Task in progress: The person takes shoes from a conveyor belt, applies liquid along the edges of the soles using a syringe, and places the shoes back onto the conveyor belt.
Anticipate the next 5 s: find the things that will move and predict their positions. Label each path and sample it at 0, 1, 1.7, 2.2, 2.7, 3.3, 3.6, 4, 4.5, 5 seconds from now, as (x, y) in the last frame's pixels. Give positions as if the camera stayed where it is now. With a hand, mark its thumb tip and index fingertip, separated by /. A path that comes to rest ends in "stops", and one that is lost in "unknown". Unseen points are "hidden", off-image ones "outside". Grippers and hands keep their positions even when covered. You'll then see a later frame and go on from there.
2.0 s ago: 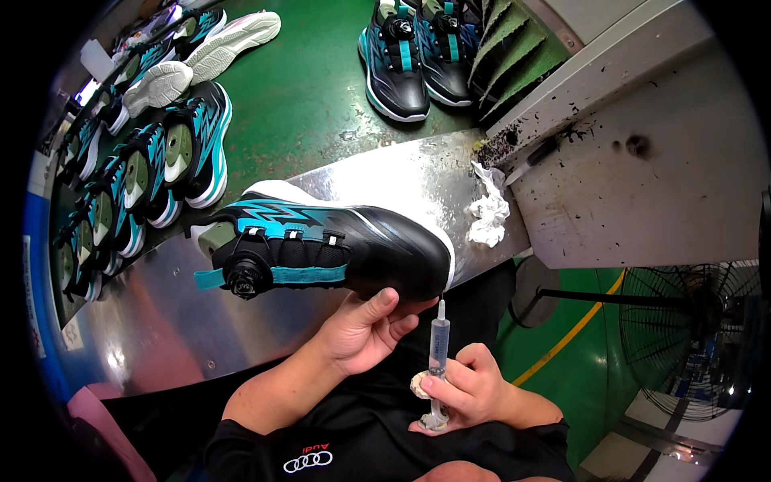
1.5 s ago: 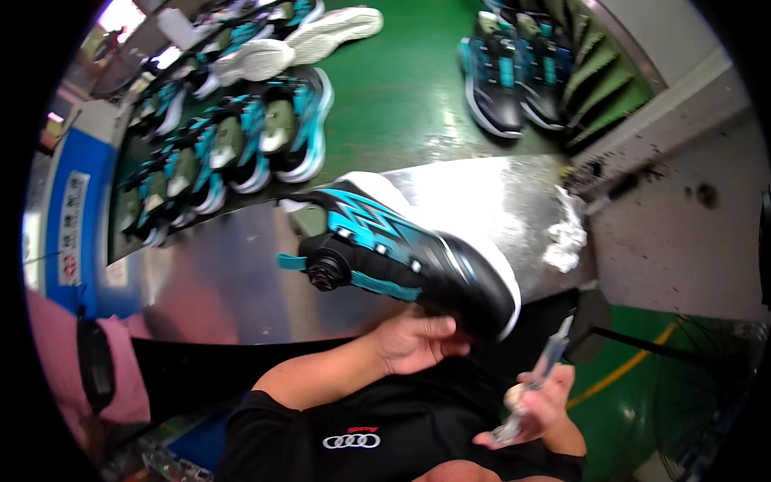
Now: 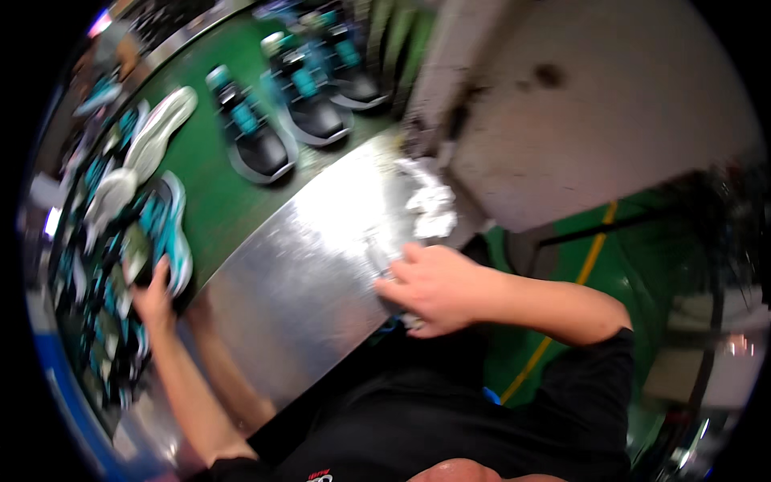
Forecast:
clear plastic syringe: (395, 295) (369, 332) (269, 386) (242, 399) (262, 383) (302, 350) (315, 353) (336, 368) (364, 380) (372, 371)
black and teal sneaker: (160, 235) (201, 343) (226, 393) (226, 408) (217, 401) (205, 370) (213, 359) (218, 358) (228, 353) (238, 363)
left hand: (158, 266)/(137, 256) (157, 283)/(165, 275) (221, 390)/(186, 331) (242, 401)/(188, 346) (216, 394)/(181, 335) (176, 364)/(176, 306) (169, 351)/(173, 300) (159, 344)/(175, 295) (154, 335)/(172, 301) (153, 340)/(168, 309)
right hand: (416, 327)/(384, 287) (385, 372)/(352, 316) (455, 435)/(251, 383) (378, 469)/(226, 401) (442, 437)/(247, 388) (433, 383)/(295, 346) (431, 388)/(309, 351) (446, 405)/(332, 370) (471, 406)/(361, 382) (470, 394)/(370, 374)

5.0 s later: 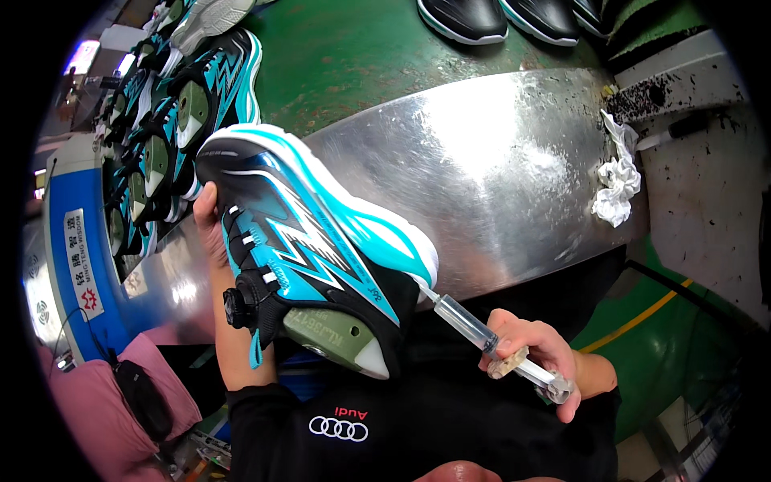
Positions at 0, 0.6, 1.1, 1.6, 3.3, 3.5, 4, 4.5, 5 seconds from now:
clear plastic syringe: (493, 345) (469, 327) (447, 335) (439, 350) (541, 417) (535, 411) (518, 387) (517, 384) (575, 411)
black and teal sneaker: (313, 247) (296, 276) (300, 286) (319, 284) (394, 264) (398, 255) (383, 241) (387, 238) (416, 208)
left hand: (203, 183)/(242, 146) (199, 272)/(215, 248) (232, 337)/(238, 311) (295, 382)/(301, 327) (467, 310)/(482, 267) (470, 304)/(489, 266) (465, 305)/(503, 265) (474, 305)/(507, 265) (505, 297)/(519, 288)
right hand: (573, 427)/(492, 349) (532, 416)/(465, 326) (496, 427)/(447, 338) (477, 445)/(436, 356) outside/(525, 448) (488, 481)/(512, 435) (474, 438)/(493, 415) (472, 426)/(496, 409) (502, 448)/(561, 435)

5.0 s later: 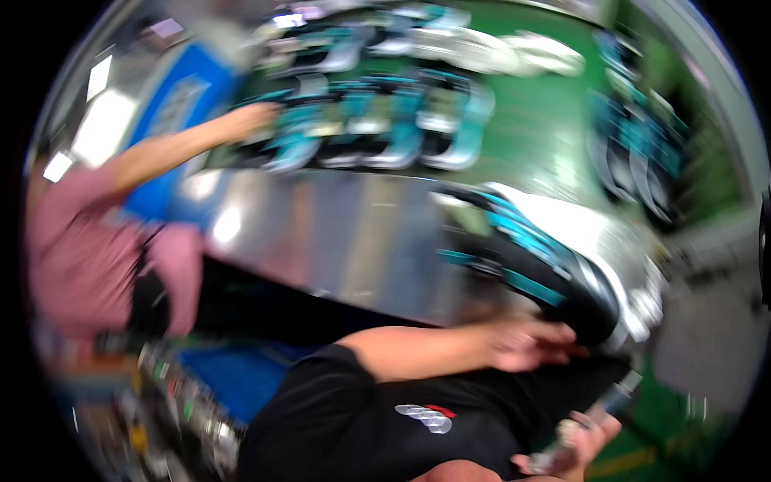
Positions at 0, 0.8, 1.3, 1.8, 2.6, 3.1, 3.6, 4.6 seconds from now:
clear plastic syringe: (587, 422) (571, 320) (567, 325) (586, 298) (595, 325) (587, 359) (563, 336) (522, 327)
black and teal sneaker: (536, 263) (490, 258) (568, 133) stops
black and teal sneaker: (454, 118) (454, 118) (454, 118) (447, 131) (453, 236) (458, 247) (442, 289) (438, 302)
left hand: (563, 332)/(570, 332) (461, 317)/(478, 283) (434, 194)/(411, 169) (447, 156)/(424, 108) (403, 269)/(400, 202) (462, 168)/(455, 155) (413, 269)/(426, 196) (417, 293)/(421, 214)
right hand: (515, 460)/(578, 434) (540, 337)/(582, 298) (534, 343)/(580, 304) (562, 314)/(599, 281) (568, 366)/(598, 313) (563, 407)/(588, 340) (659, 439)/(589, 332) (632, 439)/(539, 320)

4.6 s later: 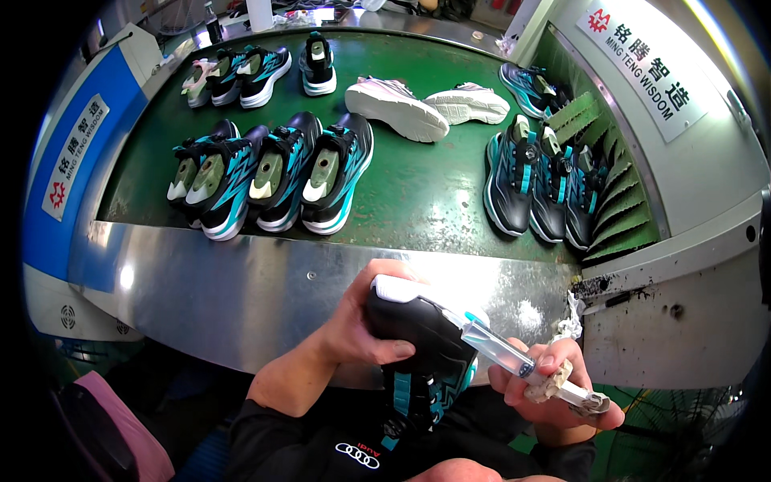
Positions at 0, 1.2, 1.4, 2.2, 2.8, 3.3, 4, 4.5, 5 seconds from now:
clear plastic syringe: (530, 371) (500, 370) (495, 378) (491, 408) (487, 400) (476, 393) (461, 402) (461, 419) (508, 456)
black and teal sneaker: (424, 355) (400, 313) (399, 311) (387, 318) (361, 332) (314, 340) (338, 360) (366, 350) (389, 351)
left hand: (411, 354)/(407, 278) (364, 260)/(390, 230) (353, 250)/(388, 229) (331, 233)/(366, 226) (297, 244)/(320, 244) (235, 306)/(243, 297) (278, 415)/(283, 378) (342, 438)/(348, 393) (390, 442)/(422, 410)
right hand: (624, 418)/(547, 365) (566, 425)/(500, 366) (560, 434)/(497, 377) (548, 458)/(495, 409) (534, 452)/(488, 399) (508, 453)/(474, 391) (477, 465)/(460, 399) outside/(461, 417) outside/(508, 456)

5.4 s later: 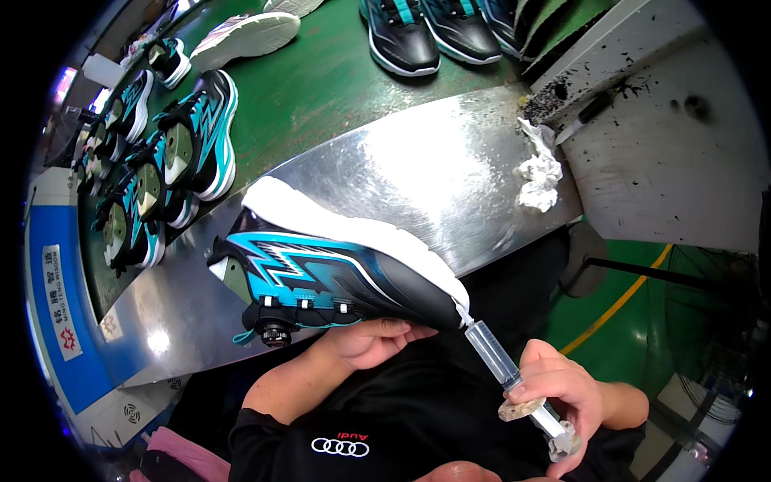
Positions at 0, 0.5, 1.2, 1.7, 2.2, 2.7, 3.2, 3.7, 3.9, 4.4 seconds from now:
clear plastic syringe: (513, 383) (509, 366) (478, 351) (474, 350) (469, 370) (455, 276) (490, 262) (493, 249) (499, 249) (519, 246)
black and teal sneaker: (334, 265) (350, 250) (339, 229) (339, 227) (326, 235) (268, 268) (270, 252) (277, 263) (274, 264) (285, 268)
left hand: (401, 329)/(420, 294) (414, 290)/(425, 259) (410, 273)/(437, 241) (408, 270)/(435, 241) (362, 264)/(411, 260) (246, 365)/(270, 342) (173, 240)/(195, 212) (177, 229)/(204, 204) (175, 225)/(203, 204) (185, 203)/(194, 214)
right hand: outside/(512, 396) (502, 468)/(502, 387) (457, 418)/(463, 371) (454, 409)/(460, 368) (466, 435)/(467, 395) (427, 343)/(451, 275) (467, 341)/(486, 257) (468, 335)/(489, 241) (476, 337)/(496, 240) (520, 332)/(528, 227)

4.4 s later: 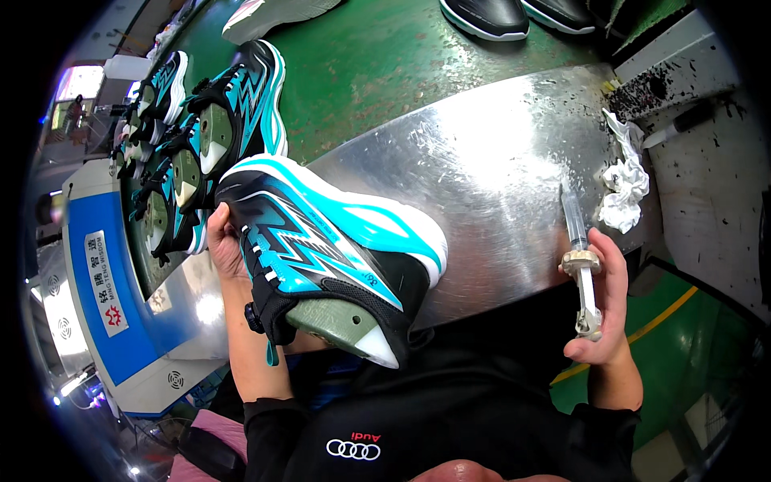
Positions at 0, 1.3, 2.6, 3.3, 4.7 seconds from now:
clear plastic syringe: (579, 258) (553, 285) (476, 317) (477, 327) (536, 229)
black and teal sneaker: (329, 257) (322, 272) (320, 281) (317, 283) (308, 279)
left hand: (221, 197)/(231, 208) (212, 226)/(238, 204) (210, 229)/(235, 206) (210, 230)/(237, 208) (289, 333)/(306, 290)
right hand: (562, 358)/(593, 233) (522, 367)/(550, 282) (613, 372)/(474, 304) (610, 400)/(478, 316) (487, 304)/(525, 214)

